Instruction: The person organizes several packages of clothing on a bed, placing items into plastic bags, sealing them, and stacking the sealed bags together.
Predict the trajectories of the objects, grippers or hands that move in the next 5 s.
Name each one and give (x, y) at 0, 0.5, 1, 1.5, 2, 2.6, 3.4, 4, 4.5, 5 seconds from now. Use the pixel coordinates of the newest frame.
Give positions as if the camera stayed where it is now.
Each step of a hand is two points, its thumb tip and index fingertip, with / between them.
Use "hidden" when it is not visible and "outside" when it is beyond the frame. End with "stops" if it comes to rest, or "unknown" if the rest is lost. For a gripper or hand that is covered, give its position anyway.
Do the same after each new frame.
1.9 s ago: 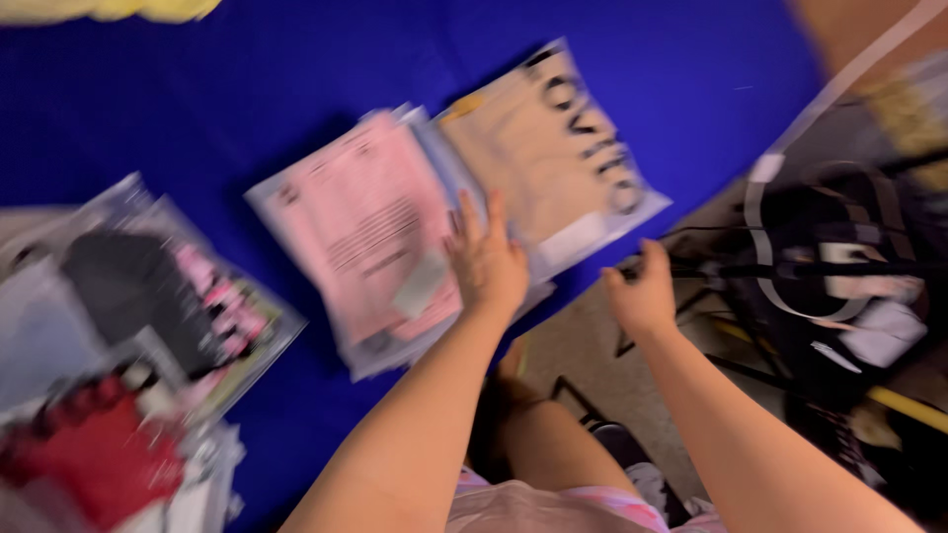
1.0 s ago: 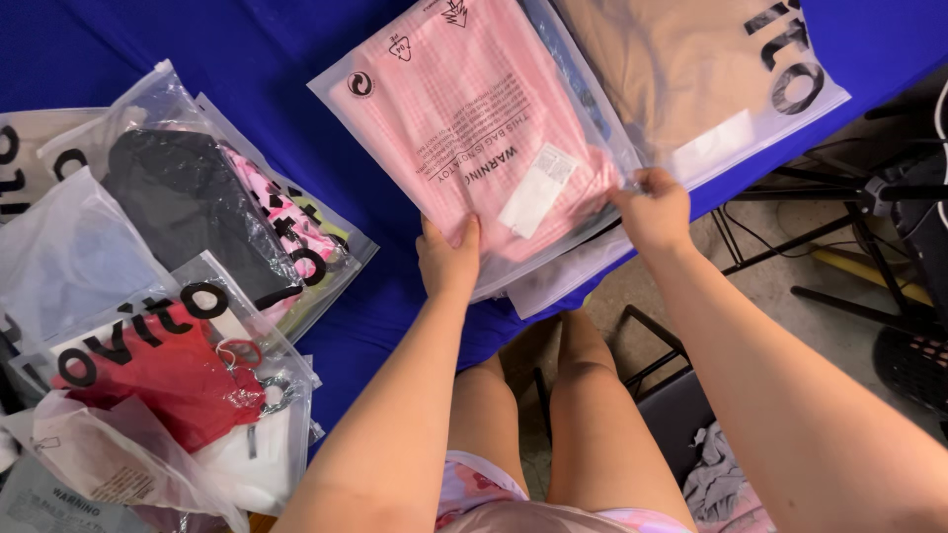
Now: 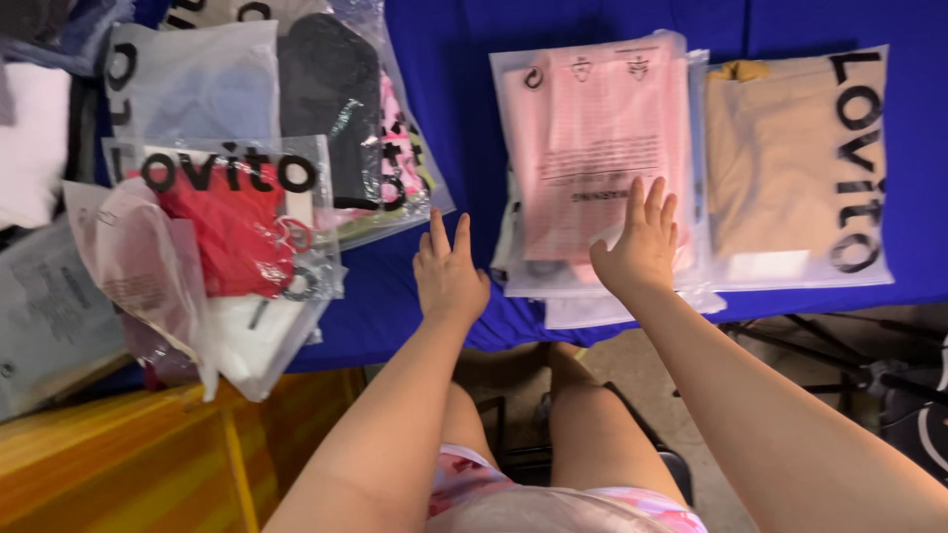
bagged red top: (230, 222) (230, 222) (211, 212) (453, 227) (523, 241) (593, 155) (585, 134) (689, 159) stops
frosted bag with dusty pink garment: (141, 266) (141, 266) (141, 266) (141, 266) (141, 266) (141, 266) (141, 266) (141, 266) (176, 192) (315, 227)
left hand: (479, 274)/(461, 215) (331, 269)/(321, 198) (293, 224)/(294, 200) (442, 182)/(413, 153) (439, 207)/(449, 203) (499, 149)/(452, 126) (527, 211)/(507, 192) (343, 225)/(299, 174) (293, 270)/(254, 226) (304, 171)/(312, 160)
right hand: (601, 245)/(641, 177) (483, 234)/(509, 168) (430, 263)/(459, 211) (472, 232)/(464, 220) (602, 193)/(577, 186) (664, 178)/(674, 158) (692, 211)/(732, 167) (487, 232)/(506, 165) (423, 233)/(436, 168) (451, 222)/(468, 196)

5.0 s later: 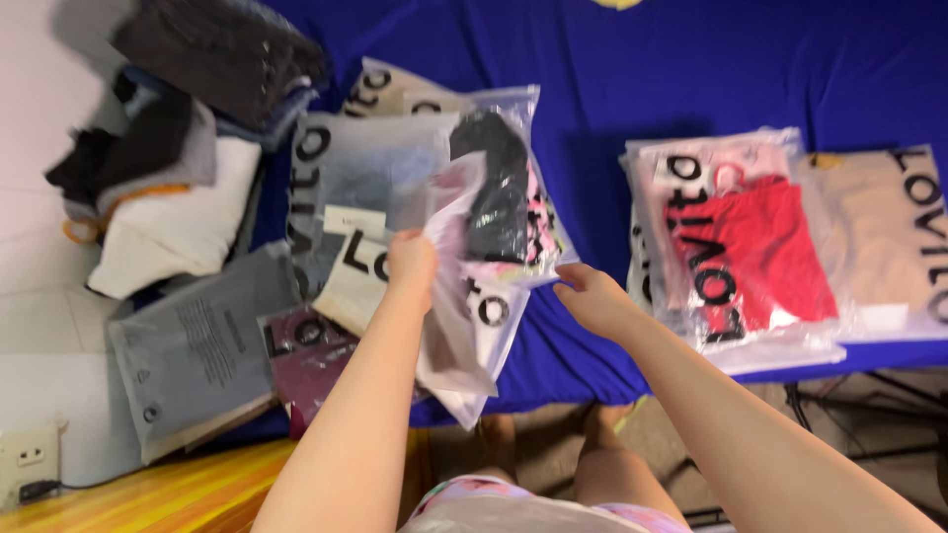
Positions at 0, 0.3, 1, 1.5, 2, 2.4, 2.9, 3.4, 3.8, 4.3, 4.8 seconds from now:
frosted bag with dusty pink garment: (452, 289) (584, 254) (698, 301) (875, 372) outside outside outside (920, 253) (923, 263) stops
left hand: (430, 245)/(436, 236) (471, 193)/(506, 167) (572, 268)/(570, 266) (775, 290)/(768, 292) (875, 212)/(876, 220) (863, 208)/(845, 217) (851, 236)/(876, 210) (800, 222)/(793, 212) (832, 250)/(868, 213) (811, 267)/(844, 214) (635, 329)/(639, 266)
right hand: (557, 287)/(564, 266) (640, 208)/(613, 211) (722, 276)/(716, 281) (819, 442)/(790, 421) outside outside (897, 360)/(907, 363) (895, 341)/(912, 317) (879, 329)/(935, 287) (864, 318)/(942, 290) (721, 335)/(766, 279)

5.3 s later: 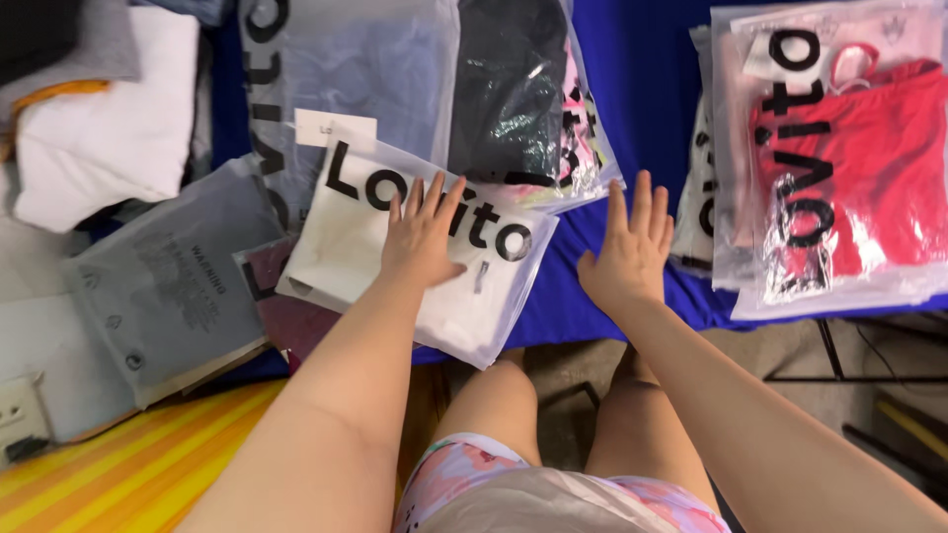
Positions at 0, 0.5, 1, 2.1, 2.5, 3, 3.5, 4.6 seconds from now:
bagged white garment: (415, 259) (435, 280) (649, 237) (766, 150) (783, 131) stops
bagged black garment: (507, 92) (507, 92) (507, 92) (507, 92) (507, 92) (507, 92) (507, 92) (467, 150)
left hand: (460, 271)/(459, 178) (483, 248)/(494, 238) (617, 133)/(599, 108) (693, 207)/(658, 169) (770, 237)/(784, 131) (810, 166)/(881, 53) (773, 164)/(828, 54) (501, 243)/(497, 214)
right hand: (593, 254)/(624, 181) (603, 275)/(636, 210) (670, 292)/(651, 264) (881, 218)/(894, 205) (760, 262)/(851, 166) (756, 238)/(886, 161) (751, 244)/(867, 155) (599, 283)/(614, 210)

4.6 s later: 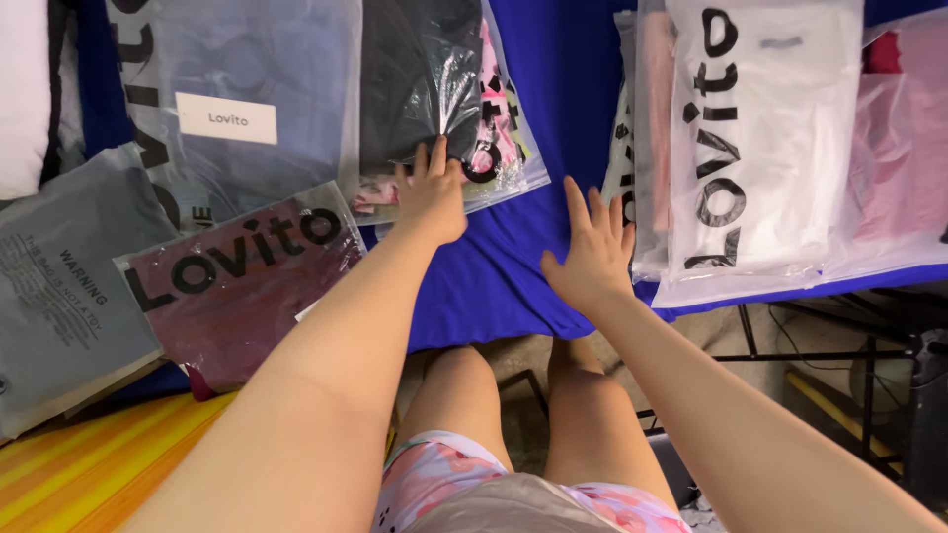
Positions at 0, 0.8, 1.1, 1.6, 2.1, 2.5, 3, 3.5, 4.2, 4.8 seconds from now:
bagged black garment: (419, 81) (691, 203) (813, 170) (780, 155) (819, 191) stops
bagged maroon garment: (240, 293) (240, 293) (240, 293) (240, 293) (240, 293) (240, 293) (340, 247) (458, 214) (935, 227) (863, 252)
left hand: (451, 203)/(451, 170) (554, 201)/(548, 200) (657, 190)/(641, 164) (687, 196)/(651, 165) (677, 207)/(693, 152) (475, 278)/(477, 231) (418, 290)/(432, 241) (440, 212)/(444, 186) (770, 77)/outside (824, 85)/(816, 106)
right hand: (547, 260)/(576, 183) (706, 239)/(701, 187) (841, 239)/(832, 187) (797, 255)/(849, 210) (723, 260)/(772, 185) (628, 271)/(651, 206) (564, 277)/(566, 212) (548, 284)/(596, 210) (872, 241)/(864, 203) outside/(940, 299)

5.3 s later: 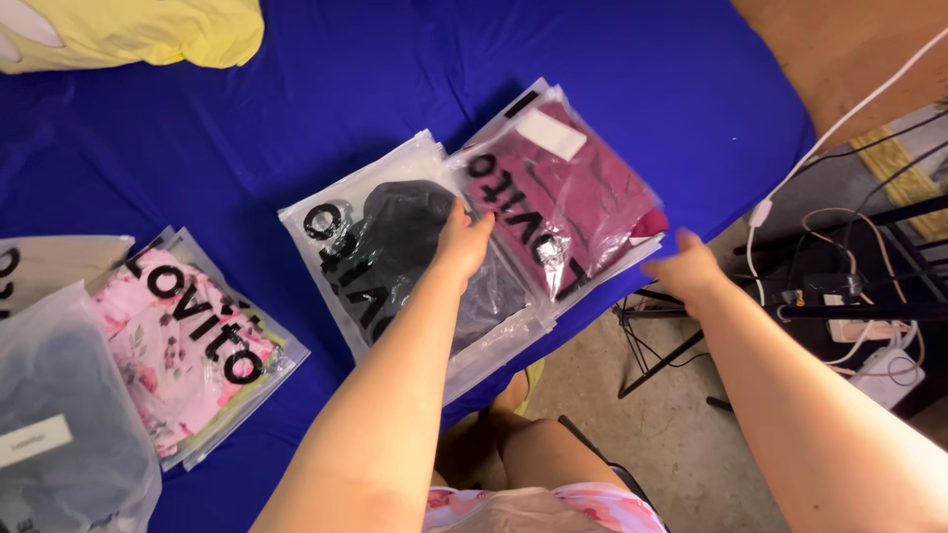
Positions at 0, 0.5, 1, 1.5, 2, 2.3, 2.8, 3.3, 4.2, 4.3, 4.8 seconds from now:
bagged maroon garment: (563, 200) (588, 222) stops
frosted bag with blue denim garment: (67, 422) (67, 422) (67, 422) (77, 415) (88, 404) (59, 423) (141, 414) (128, 418) (198, 402) (213, 404) (218, 395)
left hand: (488, 209)/(456, 198) (458, 273)/(439, 217) (321, 385)/(289, 335) (236, 471)/(233, 445) (217, 429)/(220, 427) (262, 410)/(275, 400) (220, 462)/(199, 487) (174, 439)/(190, 436) (231, 459)/(179, 461) (224, 445)/(172, 454) (226, 432)/(221, 434)
right hand: (641, 261)/(659, 232) (577, 283)/(609, 208) (448, 333)/(450, 256) (318, 411)/(305, 342) (308, 402)/(330, 357) (280, 365)/(311, 368) (284, 391)/(293, 378) (302, 379)/(304, 378) (360, 396)/(371, 355) (356, 391)/(372, 355) (361, 391)/(368, 367)

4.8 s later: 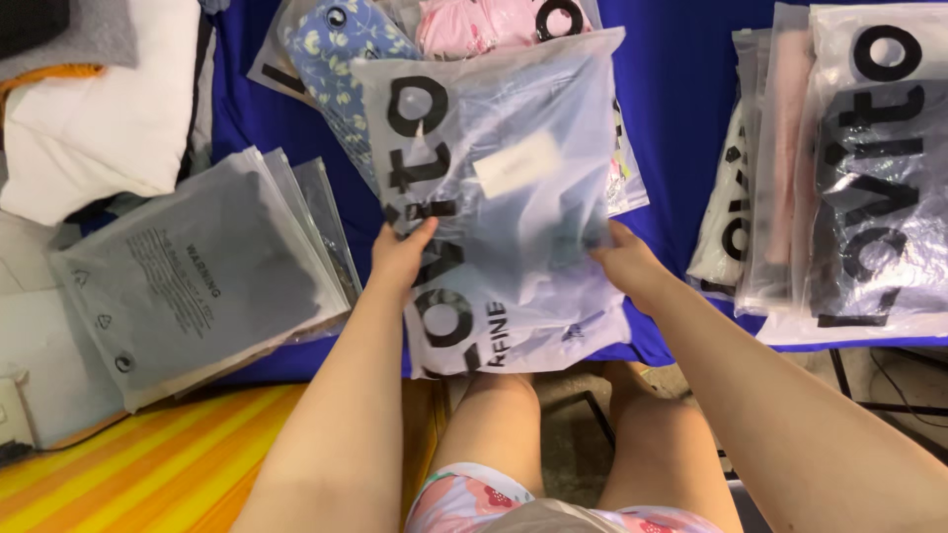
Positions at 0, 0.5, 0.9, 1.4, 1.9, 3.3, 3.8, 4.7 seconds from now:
frosted bag with blue denim garment: (501, 200) (492, 194) (507, 191) (566, 243) (617, 258) stops
bagged pink floral and green garments: (511, 30) (593, 54) (602, 47) (790, 58) (771, 182) (622, 129) (623, 142) (623, 142)
bagged blue floral garment: (338, 71) (338, 71) (338, 71) (338, 71) (338, 71) (338, 71) (338, 71) (414, 77)
left hand: (434, 223)/(416, 217) (420, 216)/(422, 223) (425, 212)/(432, 220) (491, 206)/(497, 209) (581, 152)/(613, 217) (573, 208)/(529, 136) (585, 247)/(588, 162) (421, 139)/(398, 124)
right hand: (591, 253)/(595, 224) (619, 162)/(679, 140) (609, 145)/(625, 150) (810, 104)/(823, 76) (881, 137)/(870, 145) (634, 239)/(676, 177) (620, 268)/(637, 187) (603, 204)/(622, 129)

